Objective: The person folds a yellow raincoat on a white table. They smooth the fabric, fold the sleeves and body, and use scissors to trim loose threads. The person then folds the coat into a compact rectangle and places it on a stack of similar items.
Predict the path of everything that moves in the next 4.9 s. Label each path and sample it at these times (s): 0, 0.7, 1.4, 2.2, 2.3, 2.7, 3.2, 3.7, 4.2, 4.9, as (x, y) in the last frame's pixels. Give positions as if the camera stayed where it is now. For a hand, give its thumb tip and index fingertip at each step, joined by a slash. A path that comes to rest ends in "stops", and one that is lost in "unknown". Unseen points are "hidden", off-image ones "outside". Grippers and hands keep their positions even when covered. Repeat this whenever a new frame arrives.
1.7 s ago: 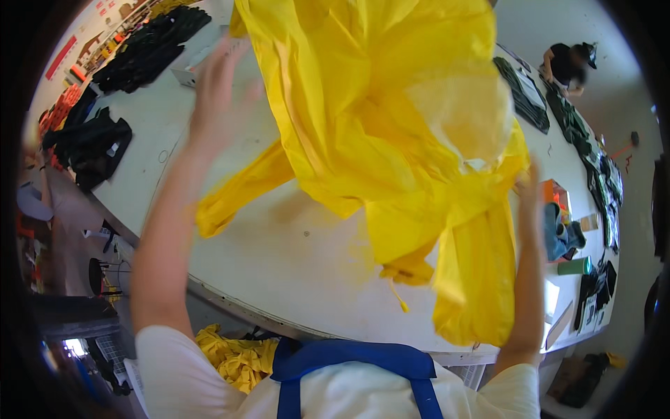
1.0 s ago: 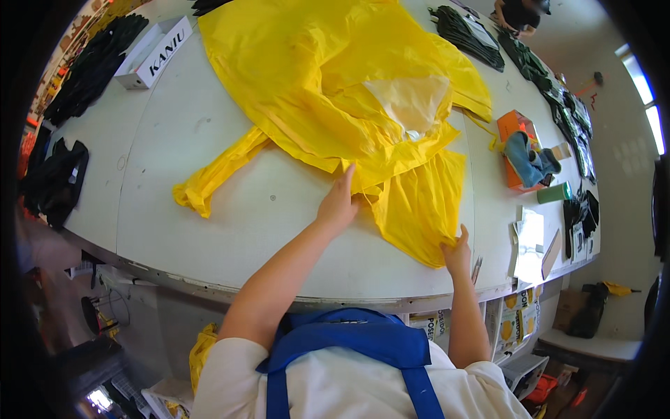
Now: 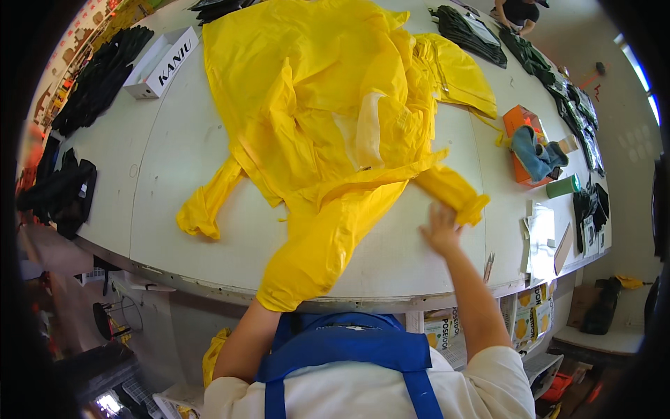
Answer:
yellow raincoat: (325, 120) (324, 137) (376, 164) (350, 156) (352, 161) (362, 170) (359, 171) (350, 165) (352, 160) (357, 162)
left hand: (319, 266)/(318, 241) (371, 232)/(358, 202) (427, 257)/(426, 233) (362, 302)/(347, 285) (360, 289)/(356, 277) (339, 277)/(332, 280) (320, 269)/(312, 262) (388, 286)/(390, 260) (393, 275)/(403, 254) (406, 272)/(404, 238)
right hand: (426, 225)/(441, 203) (441, 239)/(450, 222) (433, 251)/(409, 239) (462, 248)/(465, 243) (461, 246)/(461, 242) (440, 264)/(446, 239) (413, 300)/(412, 286) (398, 286)/(394, 277) (413, 195)/(408, 185) (413, 261)/(404, 245)

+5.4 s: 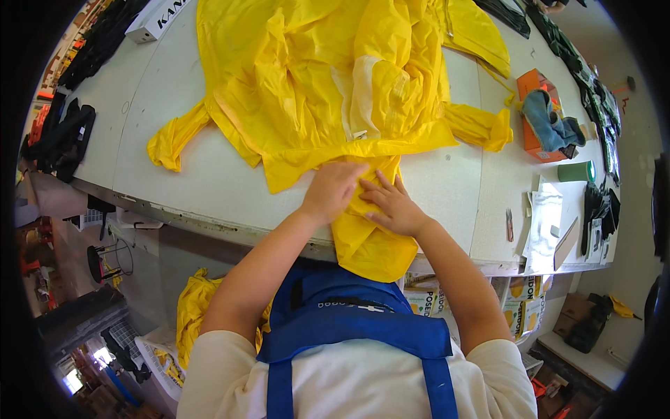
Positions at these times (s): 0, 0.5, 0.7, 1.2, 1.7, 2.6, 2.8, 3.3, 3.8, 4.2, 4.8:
yellow raincoat: (330, 89) (328, 105) (326, 106) (328, 109) (331, 106) (336, 105) (337, 104) (340, 106) (341, 104) (330, 98) (331, 96)
small thread scissors: (510, 224) (510, 224) (510, 224) (504, 215) (406, 200) (430, 214) (449, 210) (449, 233) (464, 232) (502, 225) (502, 225)
left hand: (345, 183)/(352, 159) (338, 195)/(342, 183) (347, 206)/(340, 201) (330, 203)/(328, 203) (361, 183)/(360, 185) (411, 223)/(412, 215) (409, 228)/(408, 222) (417, 229)/(415, 230) (414, 224)/(412, 224) (338, 206)/(337, 184) (370, 170)/(358, 140)
right hand: (370, 216)/(368, 199) (359, 213)/(361, 202) (364, 220)/(365, 207) (505, 216)/(509, 214) (396, 207)/(401, 195) (416, 210)/(424, 206) (433, 211)/(436, 212) (439, 238)/(448, 224) (457, 226)/(464, 227) (442, 209)/(438, 206) (384, 217)/(387, 192)

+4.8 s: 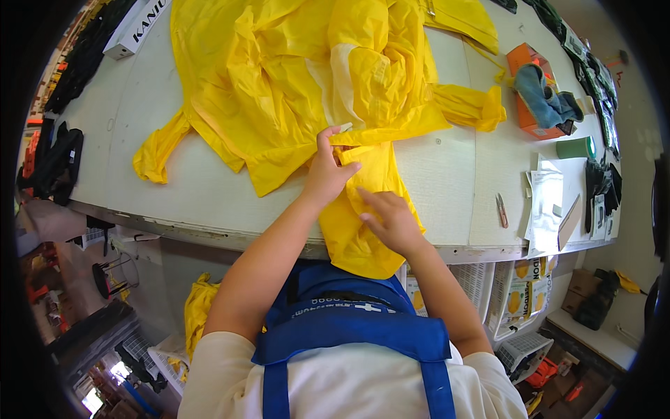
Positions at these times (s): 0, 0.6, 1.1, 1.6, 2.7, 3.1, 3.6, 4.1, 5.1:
yellow raincoat: (309, 89) (312, 88) (313, 91) (312, 93) (306, 88) (301, 80) (291, 79) (290, 80) (280, 85)
small thread scissors: (501, 211) (493, 191) (387, 185) (390, 178) (498, 164) stops
left hand: (357, 162)/(342, 132) (354, 175)/(355, 167) (357, 188)/(361, 191) (360, 188)/(362, 188) (358, 223)/(354, 200) (340, 214)/(339, 206) (339, 205)/(329, 197) (326, 175)/(322, 170) (313, 205)/(307, 193)
right hand: (376, 210)/(377, 184) (485, 197)/(485, 188) (386, 193)/(388, 188) (395, 180)/(396, 177) (377, 185)/(388, 177) (368, 216)/(364, 193) (357, 200)/(358, 190) (356, 178)/(360, 172) (353, 198)/(352, 183)

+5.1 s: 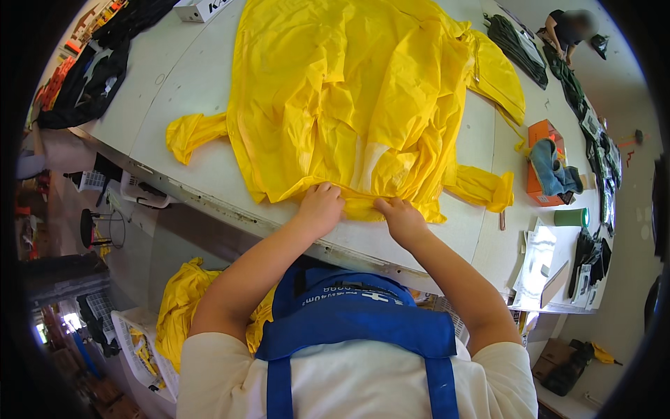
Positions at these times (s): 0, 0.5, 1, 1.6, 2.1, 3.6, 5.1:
yellow raincoat: (345, 105) (343, 109) (345, 113) (345, 113) (344, 120) (347, 118) (287, 129)
left hand: (343, 216)/(340, 205) (365, 208)/(365, 196) (380, 222)/(385, 214) (393, 232)/(392, 225) (395, 228)/(390, 226) (274, 163)/(267, 140) (256, 139)/(242, 134)
right hand: (380, 219)/(382, 207) (378, 209)/(378, 199) (409, 219)/(406, 204) (408, 229)/(404, 213) (401, 228)/(403, 218) (403, 259)/(393, 261) (351, 276)/(333, 262)

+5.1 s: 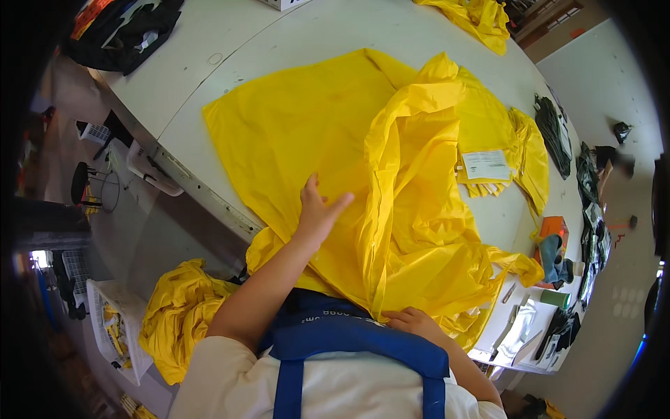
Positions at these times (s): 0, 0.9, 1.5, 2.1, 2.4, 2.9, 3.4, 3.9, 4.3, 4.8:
yellow raincoat: (377, 194) (351, 184) (322, 165) (326, 169) (327, 181) (339, 196) (340, 206) (345, 206) (345, 206) (386, 224)
left hand: (344, 195)/(321, 177) (331, 198)/(334, 184) (349, 217)/(334, 209) (260, 197)/(249, 192) (270, 213)/(275, 196) (311, 251)/(278, 224) (309, 252)/(310, 248) (325, 251)/(329, 248) (347, 271)/(352, 264) (313, 252)/(308, 243)
right hand: (398, 336)/(387, 324) (365, 184)/(352, 154) (349, 195)/(337, 180) (335, 203)/(333, 197) (318, 260)/(316, 253) (331, 267)/(330, 262) (336, 273)/(334, 268) (362, 259)/(360, 253) (362, 260)/(365, 246) (475, 230)/(508, 220)

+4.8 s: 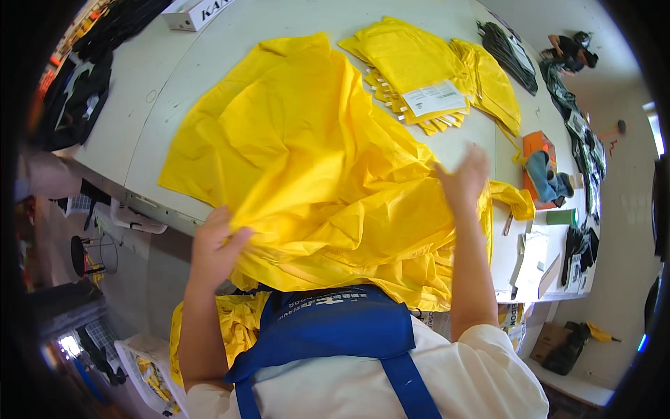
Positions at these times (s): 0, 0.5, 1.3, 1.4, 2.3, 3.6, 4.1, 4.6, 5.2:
yellow raincoat: (319, 183) (335, 183) (351, 182) (358, 182) (323, 203) (294, 201) (296, 198) (351, 202) (326, 203)
small thread scissors: (508, 224) (508, 224) (508, 224) (508, 224) (508, 224) (508, 224) (508, 224) (508, 224) (519, 210)
left hand: (253, 231)/(250, 225) (193, 178)/(195, 163) (282, 158)/(274, 122) (295, 156)/(288, 120) (189, 227)/(175, 210) (283, 185)/(286, 172) (286, 150)/(284, 142) (327, 226)/(329, 203) (323, 239)/(330, 233)
right hand: (439, 167)/(471, 145) (540, 201)/(539, 197) (312, 185)/(314, 192) (314, 181)/(317, 191) (461, 287)/(463, 292) (351, 231)/(348, 238) (359, 257)/(352, 246) (405, 236)/(401, 225) (513, 217)/(512, 211)

